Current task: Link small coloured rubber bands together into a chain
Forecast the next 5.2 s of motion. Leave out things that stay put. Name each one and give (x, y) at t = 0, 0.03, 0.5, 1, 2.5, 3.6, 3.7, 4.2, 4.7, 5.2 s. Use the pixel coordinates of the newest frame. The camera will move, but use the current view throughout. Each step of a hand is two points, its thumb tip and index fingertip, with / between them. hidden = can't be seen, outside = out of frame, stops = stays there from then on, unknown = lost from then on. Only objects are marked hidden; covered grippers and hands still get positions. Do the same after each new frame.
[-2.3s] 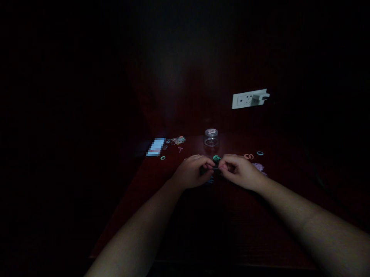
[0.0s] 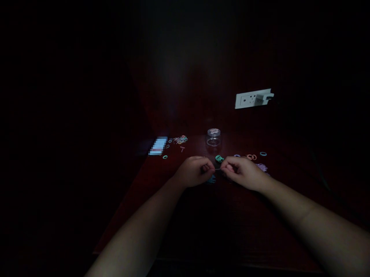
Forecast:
thin pale purple rubber band: (218, 170) (218, 170) (218, 170) (218, 169) (259, 161) hidden hidden hidden hidden hidden
left hand: (212, 171)/(213, 171) (212, 171)/(213, 171) (212, 171)/(213, 171) (212, 171)/(213, 171) (204, 167)/(203, 168) (181, 150)/(183, 149) (175, 151)/(177, 148) (176, 154)/(179, 150) (175, 153)/(179, 148) (177, 153)/(181, 146)
right hand: (223, 171)/(224, 173) (223, 171)/(224, 173) (222, 170)/(223, 172) (222, 169)/(223, 172) (258, 164)/(262, 165) (261, 165)/(262, 167) (262, 163)/(263, 166) (258, 161)/(251, 160) (257, 168)/(245, 164) (257, 162)/(248, 162)

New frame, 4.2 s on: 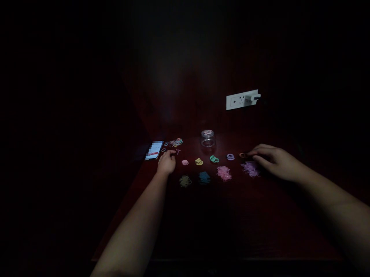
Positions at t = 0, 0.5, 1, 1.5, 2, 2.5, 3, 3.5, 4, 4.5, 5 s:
left hand: (173, 156)/(175, 152) (172, 156)/(175, 151) (174, 155)/(178, 149) (174, 154)/(178, 150) (175, 153)/(177, 149) (175, 153)/(175, 153) (175, 155)/(175, 151) (177, 155)/(177, 151) (174, 152)/(176, 152) (172, 154)/(173, 150) (178, 148)/(181, 146)

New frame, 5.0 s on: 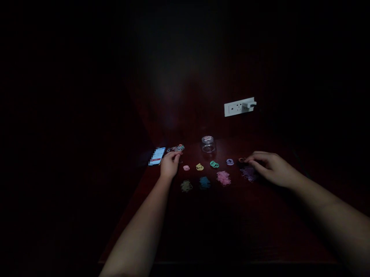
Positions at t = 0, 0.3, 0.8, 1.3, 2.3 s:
thin pinkish rubber band: (181, 155) (211, 158) (213, 165) (213, 167) (213, 168)
left hand: (179, 155)/(181, 153) (207, 162)/(211, 159) (210, 166)/(213, 163) (211, 168)/(212, 167) (210, 169)/(211, 167)
right hand: (249, 163)/(245, 166) (219, 166)/(214, 160) (216, 166)/(213, 168) stops

